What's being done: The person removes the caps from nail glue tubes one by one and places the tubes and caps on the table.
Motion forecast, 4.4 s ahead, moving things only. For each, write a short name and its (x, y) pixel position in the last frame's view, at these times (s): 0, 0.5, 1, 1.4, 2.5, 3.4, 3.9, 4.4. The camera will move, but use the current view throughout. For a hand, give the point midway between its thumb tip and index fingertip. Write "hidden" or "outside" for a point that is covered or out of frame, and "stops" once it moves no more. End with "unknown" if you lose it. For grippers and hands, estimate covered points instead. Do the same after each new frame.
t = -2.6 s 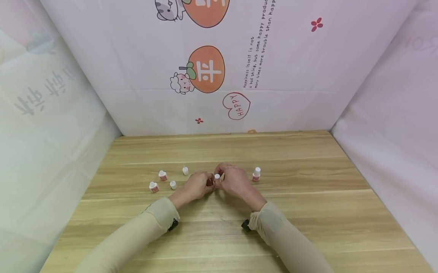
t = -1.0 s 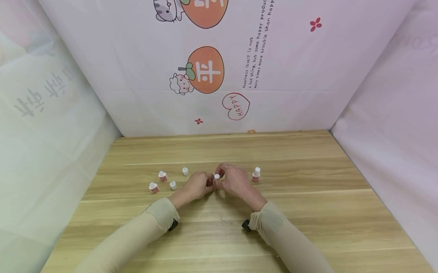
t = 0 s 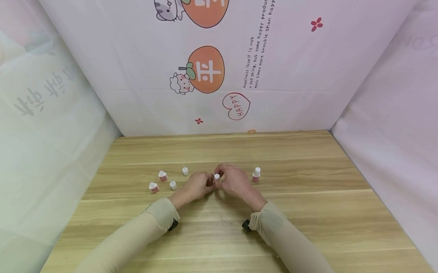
white nail glue cap: (217, 177) (217, 177) (217, 176) (216, 176) (217, 176) (218, 173) (222, 165) (221, 163)
right hand: (219, 179) (219, 178) (220, 178) (220, 178) (219, 178) (221, 174) (224, 164) (222, 163)

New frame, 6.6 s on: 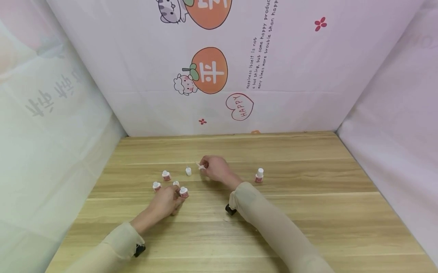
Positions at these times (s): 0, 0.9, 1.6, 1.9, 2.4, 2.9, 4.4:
left hand: (188, 197) (184, 196) (183, 207) (188, 209) (201, 204) (211, 199) (226, 189)
right hand: (205, 169) (205, 169) (213, 173) (216, 175) (222, 177) (231, 177) (264, 171)

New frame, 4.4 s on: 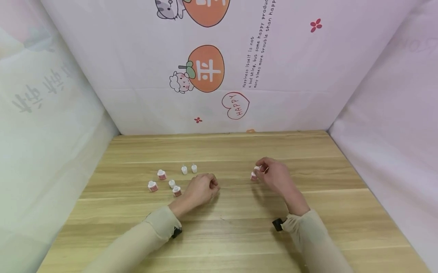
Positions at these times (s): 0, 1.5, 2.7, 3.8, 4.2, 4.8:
small pink nail glue bottle: (255, 176) (246, 177) (224, 181) stops
white nail glue cap: (257, 168) (247, 170) (225, 174) stops
right hand: (260, 169) (250, 171) (228, 177) stops

